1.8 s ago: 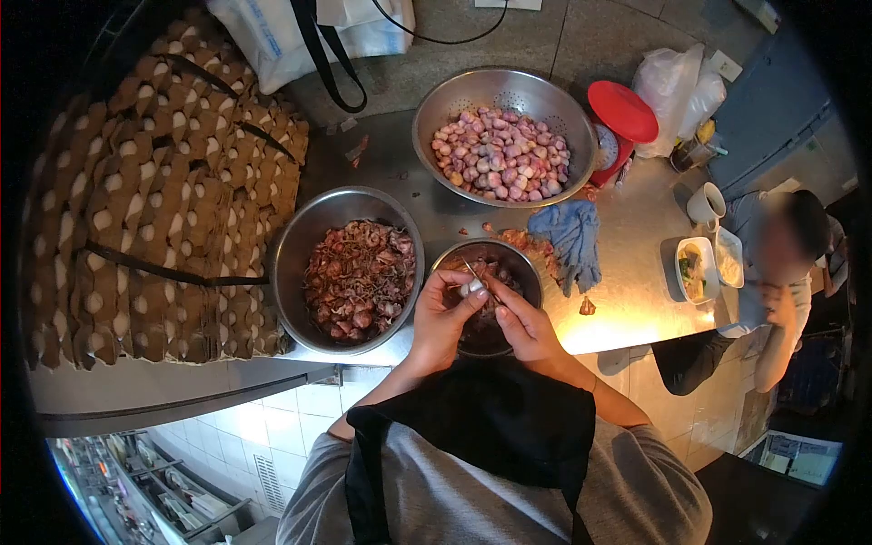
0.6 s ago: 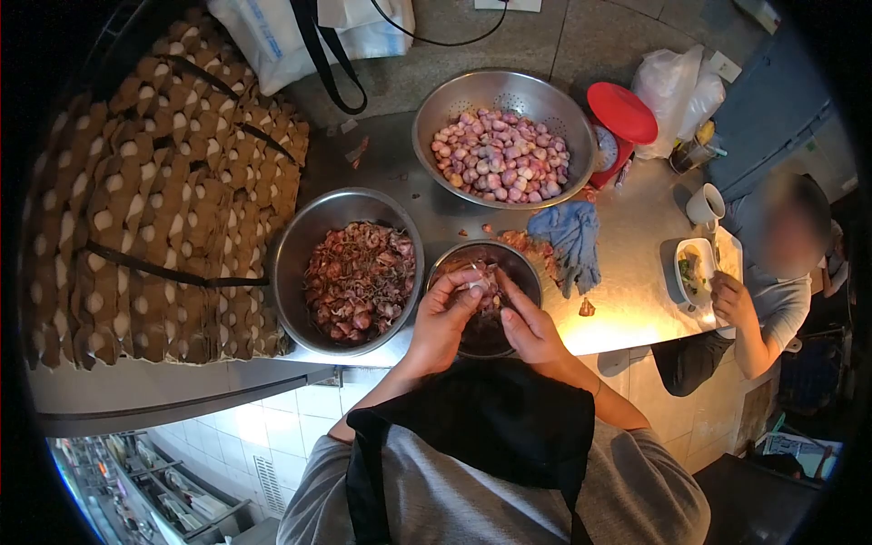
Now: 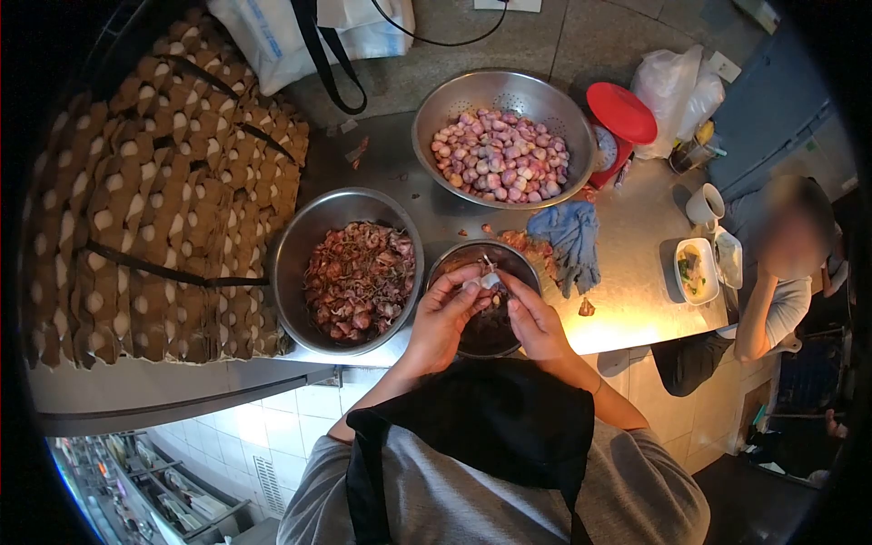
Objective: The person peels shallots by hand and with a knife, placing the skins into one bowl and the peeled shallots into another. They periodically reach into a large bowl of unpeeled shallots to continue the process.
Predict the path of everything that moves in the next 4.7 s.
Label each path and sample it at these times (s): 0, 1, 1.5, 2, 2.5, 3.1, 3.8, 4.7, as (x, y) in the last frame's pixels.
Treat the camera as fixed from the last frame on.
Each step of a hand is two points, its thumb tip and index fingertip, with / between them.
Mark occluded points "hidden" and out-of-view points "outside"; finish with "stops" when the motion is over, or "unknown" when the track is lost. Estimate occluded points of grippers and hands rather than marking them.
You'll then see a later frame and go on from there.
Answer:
small kitchen knife: (495, 272) (493, 283) (505, 269) (511, 279) (508, 277) stops
small shallot: (481, 286) (477, 288) (480, 288) (457, 264) hidden hidden hidden hidden
left hand: (471, 289)/(475, 270) (482, 298)/(474, 284) (472, 293)/(471, 279) (447, 243)/(465, 236) (406, 97)/(417, 85) (358, 265)/(353, 247) (373, 266)/(368, 252) (375, 268)/(366, 245)
right hand: (511, 303)/(503, 279) (505, 314)/(497, 289) (515, 301)/(506, 279) (521, 310)/(522, 280) (518, 310)/(513, 281) (514, 303)/(503, 280) stops

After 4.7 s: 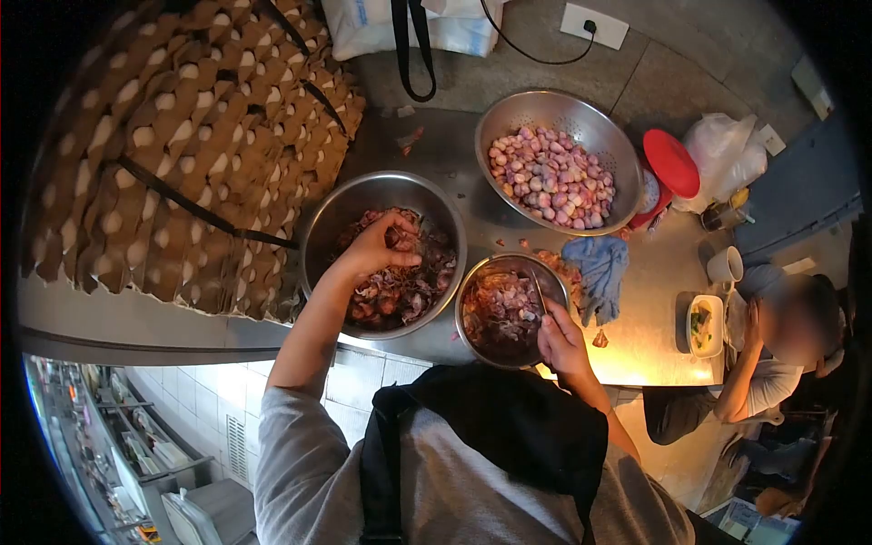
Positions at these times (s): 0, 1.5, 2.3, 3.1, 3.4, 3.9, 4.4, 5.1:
purple shallot: (403, 241) (528, 313) (529, 305) (517, 294) (516, 298) (528, 301) (518, 292) (520, 291)
left hand: (419, 257)/(414, 233) (528, 329)/(527, 306) (530, 315)/(523, 301) (508, 295)/(509, 283) (514, 302)/(508, 290) (517, 308)/(515, 297) (508, 294)/(511, 282) (508, 295)/(511, 283)

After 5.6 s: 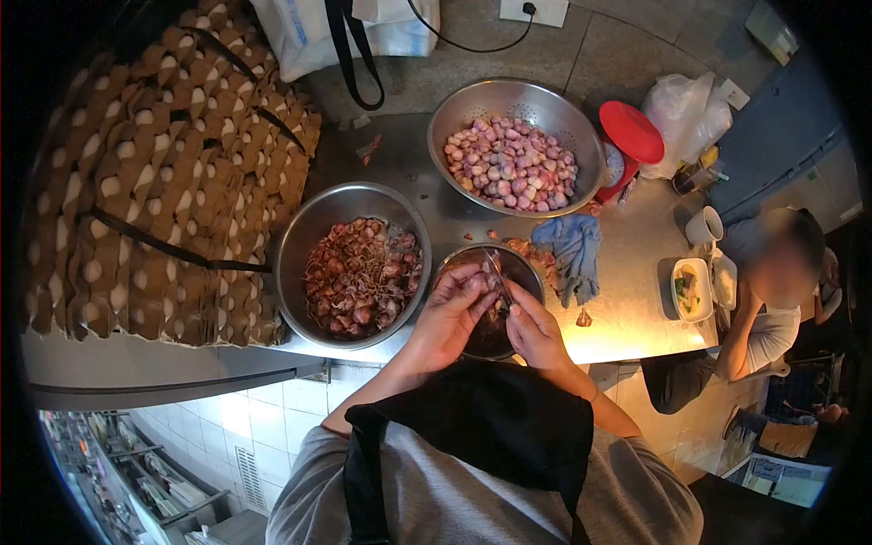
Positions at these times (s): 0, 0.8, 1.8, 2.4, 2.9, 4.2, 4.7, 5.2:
small kitchen knife: (501, 279) (480, 285) (500, 284) (505, 277) (495, 282) (508, 276) (503, 284) (504, 276)
purple shallot: (486, 281) (477, 286) (485, 287) (478, 280) (465, 276) (488, 289) (480, 286) (484, 291)
left hand: (468, 280)/(478, 269) (472, 285)/(473, 274) (468, 286)/(470, 279) (460, 281)/(468, 269) (468, 289)/(460, 267) (469, 285)/(480, 274) (464, 286)/(477, 271) (479, 298)/(482, 276)

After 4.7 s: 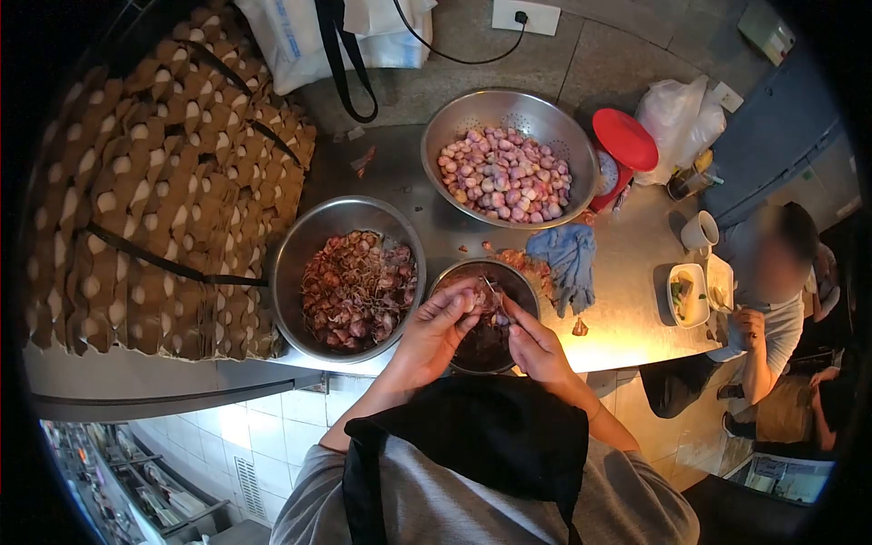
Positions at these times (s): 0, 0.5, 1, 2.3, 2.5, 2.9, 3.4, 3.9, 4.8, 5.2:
small kitchen knife: (497, 297) (498, 289) (486, 306) (488, 292) (487, 297) (523, 280) (554, 274) (537, 279) (508, 298) (496, 294)
purple shallot: (474, 300) (479, 306) (469, 311) (478, 305) (477, 304) (473, 218) hidden hidden hidden hidden
purple shallot: hidden hidden hidden hidden hidden hidden hidden hidden (486, 308) (471, 297)
left hand: (459, 301)/(471, 285) (474, 312)/(476, 290) (469, 311)/(468, 285) (467, 306)/(466, 284) (467, 306)/(465, 282) (479, 223)/(475, 207) (499, 297)/(506, 291) (496, 305)/(506, 299) (480, 313)/(483, 301) (472, 298)/(471, 288)
right hand: (511, 333)/(504, 300) (512, 330)/(503, 302) (505, 337)/(496, 307) (506, 332)/(494, 309) (508, 331)/(494, 304) (533, 319)/(521, 292) (561, 306)/(555, 280) (546, 315)/(539, 288) (520, 323)/(509, 299) (513, 332)/(503, 299)

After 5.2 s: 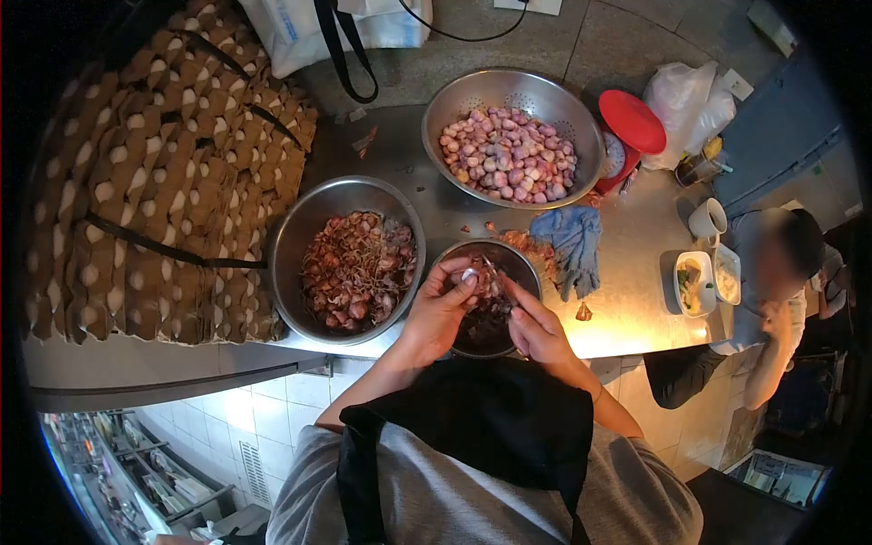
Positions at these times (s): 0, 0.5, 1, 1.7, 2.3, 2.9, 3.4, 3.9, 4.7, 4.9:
small kitchen knife: (496, 275) (488, 279) (515, 267) (500, 271) (491, 275) (494, 278) (491, 277) (495, 279) (489, 277) (503, 268)
left hand: (470, 279)/(470, 268) (484, 292)/(477, 283) (479, 292)/(488, 277) (475, 288)/(482, 271) (475, 286)/(473, 276) (475, 289)/(472, 277) (476, 288)/(472, 275) (476, 286)/(473, 275) (471, 279)/(473, 270) (471, 279)/(474, 269)
right hand: (512, 314)/(503, 280) (505, 310)/(500, 283) (523, 296)/(514, 274) (515, 307)/(506, 277) (513, 313)/(499, 285) (512, 311)/(499, 284) (512, 311)/(499, 285) (511, 311)/(498, 285) (508, 308)/(499, 283) (517, 300)/(508, 276)

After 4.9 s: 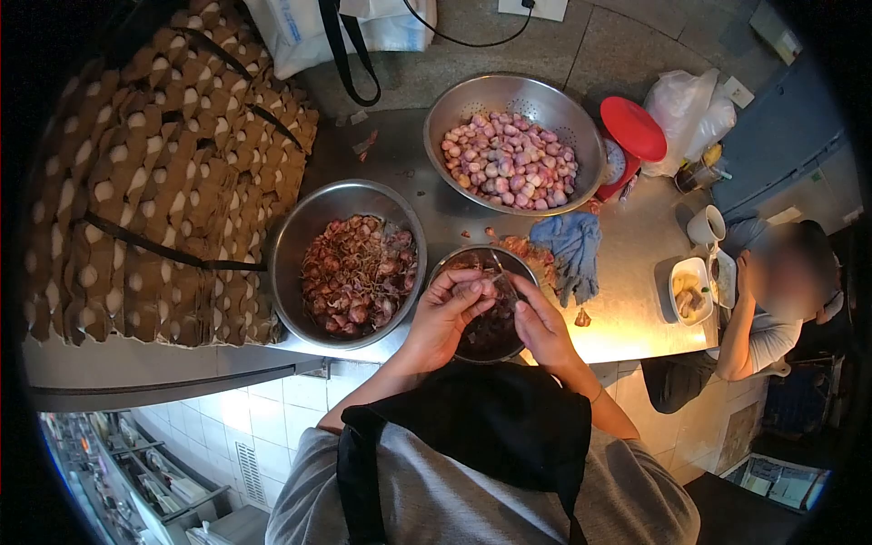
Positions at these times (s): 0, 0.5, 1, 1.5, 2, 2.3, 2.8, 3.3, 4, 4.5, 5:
small kitchen knife: (504, 275) (488, 279) (489, 281) (492, 283) (505, 281) (506, 279) (507, 279) (475, 301) (478, 292) (487, 299) (499, 282)
purple shallot: (485, 287) (480, 287) (481, 287) (481, 288) (474, 174) hidden hidden hidden hidden hidden hidden
brown-skinned shallot: hidden hidden hidden hidden hidden hidden hidden (442, 285) (464, 307) (478, 304) (475, 286)
left hand: (473, 286)/(476, 276) (475, 289)/(474, 275) (474, 289)/(473, 277) (473, 288)/(474, 278) (484, 181)/(483, 152) (378, 183)/(379, 175) (368, 232)/(368, 214) (430, 289)/(441, 265) (472, 313)/(462, 297) (481, 306)/(482, 294) (463, 283)/(462, 278)
right hand: (518, 307)/(509, 283) (506, 316)/(501, 288) (507, 318)/(498, 294) (508, 317)/(498, 289) (514, 307)/(506, 279) (518, 303)/(509, 312) (515, 304)/(501, 298) (492, 329)/(478, 291) (487, 330)/(490, 296) (508, 325)/(501, 293) (521, 307)/(500, 284)

